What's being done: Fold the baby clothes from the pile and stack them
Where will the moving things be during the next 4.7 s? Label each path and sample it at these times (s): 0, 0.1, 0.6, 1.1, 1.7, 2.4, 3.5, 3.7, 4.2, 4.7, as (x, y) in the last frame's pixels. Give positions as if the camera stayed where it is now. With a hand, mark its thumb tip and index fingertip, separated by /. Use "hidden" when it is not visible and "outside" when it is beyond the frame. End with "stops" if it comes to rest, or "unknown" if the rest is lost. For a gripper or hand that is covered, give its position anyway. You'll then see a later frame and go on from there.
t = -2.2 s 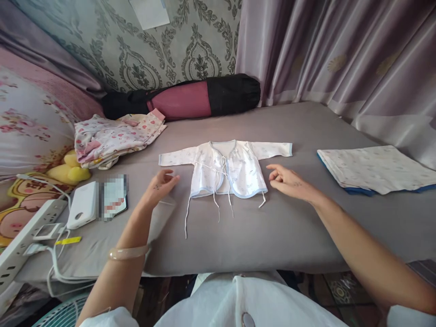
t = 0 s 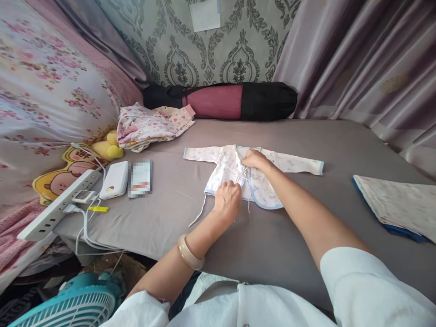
left hand: (235, 195)/(238, 195) (238, 194)/(241, 195) (243, 192)/(244, 195) (244, 186)/(241, 178) (246, 190)/(244, 181) (233, 183)/(234, 165) (249, 188)/(249, 186) (248, 190)/(251, 183) (250, 192)/(253, 182) (248, 190)/(246, 190)
right hand: (245, 164)/(245, 162) (244, 161)/(246, 159) (249, 155)/(248, 155) (260, 160)/(258, 163) (257, 185)/(255, 185) (244, 185)/(238, 181) (257, 158)/(251, 159) (255, 162)/(250, 161) (253, 153)/(249, 152) (251, 173)/(253, 163)

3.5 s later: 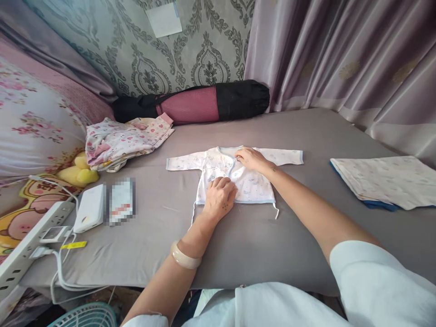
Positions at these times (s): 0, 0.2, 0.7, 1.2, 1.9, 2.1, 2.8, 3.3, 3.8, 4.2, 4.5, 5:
left hand: (236, 189)/(236, 187) (236, 192)/(238, 184) (238, 193)/(240, 182) (236, 191)/(234, 192) (271, 206)/(266, 200) (275, 203)/(270, 202) (247, 189)/(242, 177) (246, 190)/(240, 177) (240, 187)/(233, 174) (236, 183)/(228, 172) stops
right hand: (240, 157)/(235, 159) (239, 161)/(235, 161) (236, 153)/(232, 152) (237, 173)/(238, 163) (273, 166)/(265, 167) (271, 165)/(265, 167) (246, 167)/(240, 163) (245, 143)/(240, 144) (245, 145)/(243, 146) (227, 145)/(224, 146) (216, 149)/(214, 150) (218, 149)/(215, 149)

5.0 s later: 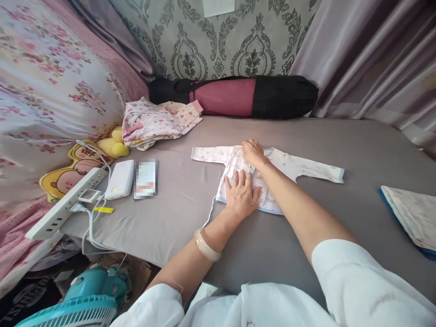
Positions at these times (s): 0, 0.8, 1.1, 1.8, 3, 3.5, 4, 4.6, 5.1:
left hand: (259, 187)/(252, 174) (228, 164)/(225, 165) (224, 162)/(224, 162) (226, 174)/(221, 178) (186, 174)/(183, 179) (250, 169)/(249, 163) (266, 191)/(264, 176) (287, 172)/(288, 171) (290, 169)/(285, 158)
right hand: (245, 148)/(242, 147) (227, 189)/(228, 174) (223, 192)/(225, 175) (222, 192)/(224, 175) (223, 192)/(219, 179) (254, 199)/(251, 182) (269, 198)/(272, 182) (306, 163)/(297, 161) (333, 172)/(329, 169)

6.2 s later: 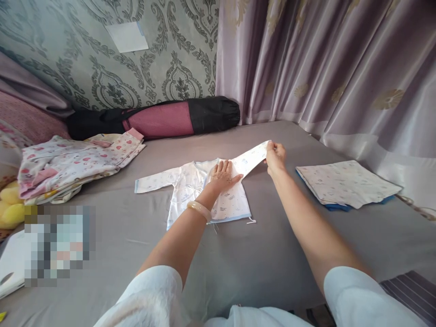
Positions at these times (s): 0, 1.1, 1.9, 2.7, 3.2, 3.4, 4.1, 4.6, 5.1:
left hand: (242, 175)/(231, 162) (221, 178)/(218, 165) (202, 183)/(204, 164) (205, 180)/(206, 173) (210, 180)/(209, 171) (210, 179)/(208, 171) (211, 181)/(206, 171) (209, 181)/(205, 171) (181, 173)/(183, 164)
right hand: (269, 140)/(268, 145) (226, 150)/(223, 152) (205, 173)/(202, 174) (211, 177)/(213, 166) (219, 171)/(225, 161) (220, 171)/(226, 162) (218, 168)/(223, 159) (212, 169)/(217, 160) (191, 174)/(195, 164)

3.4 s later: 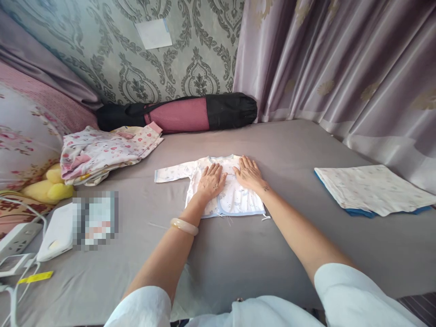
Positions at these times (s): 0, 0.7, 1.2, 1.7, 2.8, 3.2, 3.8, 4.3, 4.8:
left hand: (225, 175)/(222, 167) (225, 176)/(221, 166) (224, 176)/(219, 167) (198, 167)/(199, 158) (162, 174)/(156, 175) (156, 161)/(154, 162) (164, 143)/(160, 141) (182, 143)/(178, 147) (206, 149)/(207, 152)
right hand: (235, 167)/(241, 159) (233, 164)/(237, 155) (227, 165)/(231, 157) (206, 168)/(210, 159) (193, 169)/(198, 161) (192, 170)/(197, 160) (186, 173)/(197, 161) (195, 166)/(198, 156) (234, 155)/(222, 159)

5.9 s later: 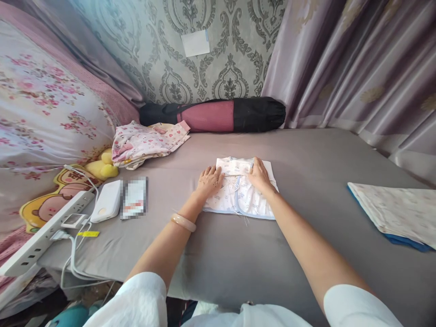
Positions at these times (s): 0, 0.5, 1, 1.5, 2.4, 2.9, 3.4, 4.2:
left hand: (223, 174)/(222, 169) (236, 170)/(235, 162) (236, 169)/(232, 161) (238, 170)/(230, 162) (237, 170)/(230, 162) (237, 169)/(228, 162) (238, 170)/(231, 161) (239, 195)/(237, 181)
right hand: (253, 170)/(255, 157) (238, 171)/(237, 162) (240, 173)/(238, 163) (243, 170)/(244, 163) (250, 168)/(256, 162) (244, 170)/(243, 163) (249, 167)/(252, 158) (246, 193)/(243, 180)

